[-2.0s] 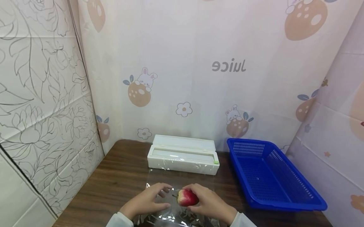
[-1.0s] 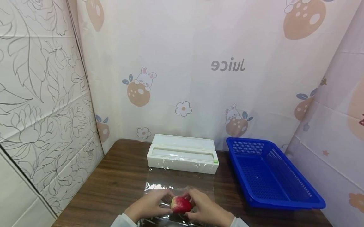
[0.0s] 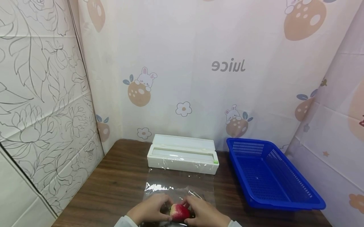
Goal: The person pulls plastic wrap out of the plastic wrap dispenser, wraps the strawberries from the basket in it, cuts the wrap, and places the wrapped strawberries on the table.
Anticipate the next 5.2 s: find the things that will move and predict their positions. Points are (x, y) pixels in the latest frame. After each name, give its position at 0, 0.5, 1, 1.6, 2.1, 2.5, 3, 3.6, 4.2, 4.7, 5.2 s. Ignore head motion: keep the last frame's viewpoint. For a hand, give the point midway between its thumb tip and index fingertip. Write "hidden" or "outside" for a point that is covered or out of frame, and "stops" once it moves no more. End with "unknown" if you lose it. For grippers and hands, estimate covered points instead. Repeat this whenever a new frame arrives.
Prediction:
left hand: (177, 215) (178, 215) (173, 213) (165, 224) outside outside outside (167, 221) (189, 220) (187, 219) (183, 215)
right hand: (188, 216) (188, 217) (193, 217) outside outside outside outside (202, 218) (202, 219) (202, 218) (202, 213)

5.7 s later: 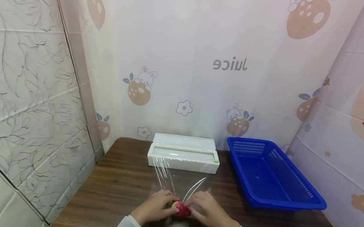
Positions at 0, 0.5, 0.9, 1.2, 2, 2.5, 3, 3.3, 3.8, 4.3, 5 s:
red strawberry: (180, 209) (178, 206) (179, 207) (180, 207) (180, 205) (179, 200) (180, 197) (180, 195) (181, 194) (182, 194) (182, 189)
clear plastic wrap sheet: (181, 192) (181, 192) (181, 191) (181, 191) (181, 189) (181, 187) (180, 184) (180, 183) (180, 182) stops
left hand: (184, 207) (184, 206) (185, 204) (183, 201) (182, 208) (183, 202) (184, 199) (186, 198) (187, 197) (187, 195) (184, 190)
right hand: (193, 210) (183, 212) (185, 209) (185, 209) (184, 203) (185, 198) (185, 193) (186, 193) (188, 194) (189, 196) (189, 193)

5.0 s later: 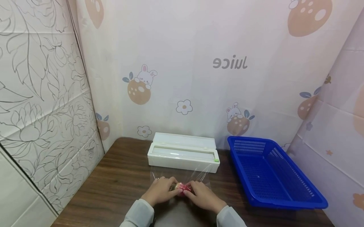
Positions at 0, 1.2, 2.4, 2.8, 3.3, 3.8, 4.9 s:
red strawberry: (183, 189) (181, 182) (184, 179) (185, 177) (184, 176) stops
clear plastic wrap sheet: (181, 179) (182, 176) (185, 175) (186, 174) (184, 174) (184, 173) (176, 173)
left hand: (185, 189) (182, 182) (186, 180) (187, 178) (187, 176) (186, 175) (156, 154)
right hand: (190, 192) (189, 181) (200, 183) (198, 176) (191, 179) (190, 178) (190, 175)

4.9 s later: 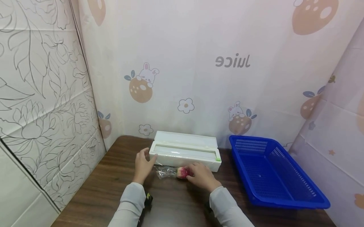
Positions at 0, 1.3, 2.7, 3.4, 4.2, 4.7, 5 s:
clear plastic wrap sheet: (177, 172) (185, 175) stops
right hand: (191, 174) (198, 166) (219, 160) (220, 161) (219, 161) stops

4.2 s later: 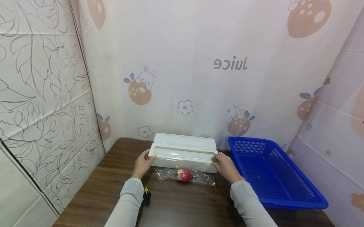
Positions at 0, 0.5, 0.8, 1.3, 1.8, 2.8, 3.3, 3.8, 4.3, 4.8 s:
green slide cutter of the dispenser: (216, 160) (212, 160) (211, 159) (210, 160) (208, 159) (206, 159) (204, 159) (201, 158) stops
right hand: (218, 162) (217, 162) (216, 162) (216, 161) (211, 162) (209, 162) (209, 162) (207, 161) (206, 160) (203, 160)

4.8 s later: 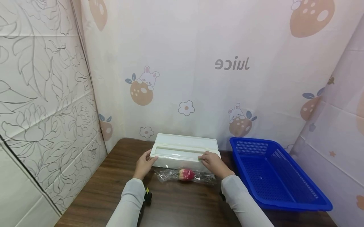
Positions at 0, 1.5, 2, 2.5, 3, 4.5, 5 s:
green slide cutter of the dispenser: (201, 159) (196, 159) (193, 158) (191, 157) (189, 157) (185, 157) (184, 157)
right hand: (205, 160) (199, 159) (196, 159) (194, 160) (193, 160) (189, 159) (187, 157)

